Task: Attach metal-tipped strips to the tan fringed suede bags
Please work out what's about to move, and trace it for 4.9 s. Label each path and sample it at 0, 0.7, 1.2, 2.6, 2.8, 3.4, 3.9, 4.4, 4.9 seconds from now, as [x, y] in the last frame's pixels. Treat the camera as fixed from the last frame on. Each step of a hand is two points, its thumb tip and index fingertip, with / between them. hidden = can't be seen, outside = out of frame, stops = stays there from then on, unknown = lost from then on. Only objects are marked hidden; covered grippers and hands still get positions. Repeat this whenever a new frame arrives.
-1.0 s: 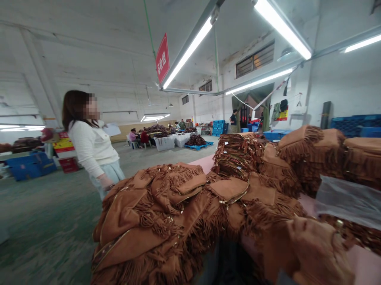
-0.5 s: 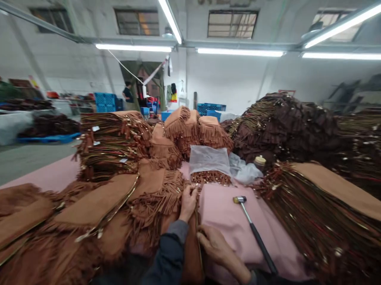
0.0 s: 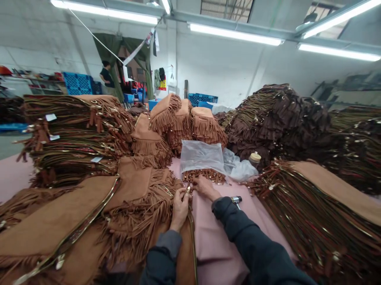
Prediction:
tan fringed suede bag: [182, 247] [183, 251] [184, 253] [184, 255] [185, 256] [192, 262] [192, 260] stops
small mallet with black handle: [239, 207] [239, 207] [239, 207] [239, 207] [239, 207] [239, 207] [248, 218] [238, 221] [247, 221]
metal-tipped suede strip: [194, 185] [193, 193] [194, 198] [199, 206] [204, 204] [212, 205] stops
left hand: [188, 193]/[186, 191] [189, 195]/[188, 192] [192, 196]/[189, 192] [194, 199]/[196, 197] [198, 201]/[200, 196] [213, 210]/[215, 209] [212, 209]/[213, 210] stops
right hand: [195, 185]/[194, 184] [195, 195]/[196, 193] [196, 200]/[195, 198] [201, 203]/[194, 205] [206, 205]/[199, 202] [215, 206]/[212, 205] [247, 214]/[245, 210] [231, 214]/[228, 213] [234, 211]/[230, 208]

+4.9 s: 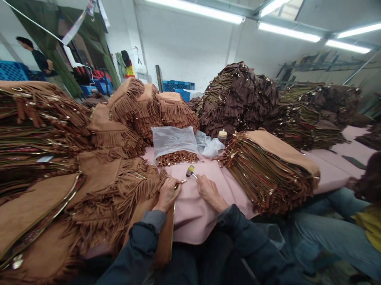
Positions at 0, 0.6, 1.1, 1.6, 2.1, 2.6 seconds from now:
tan fringed suede bag: [163, 226] [162, 226] [187, 210] [245, 213] [312, 132] [299, 149]
small mallet with black handle: [201, 184] [218, 188] [268, 213] stops
left hand: [179, 184]/[180, 185] [176, 182]/[177, 182] [191, 176]/[188, 173] [196, 202]/[197, 195] [187, 215]/[188, 213] [187, 221]/[188, 217]

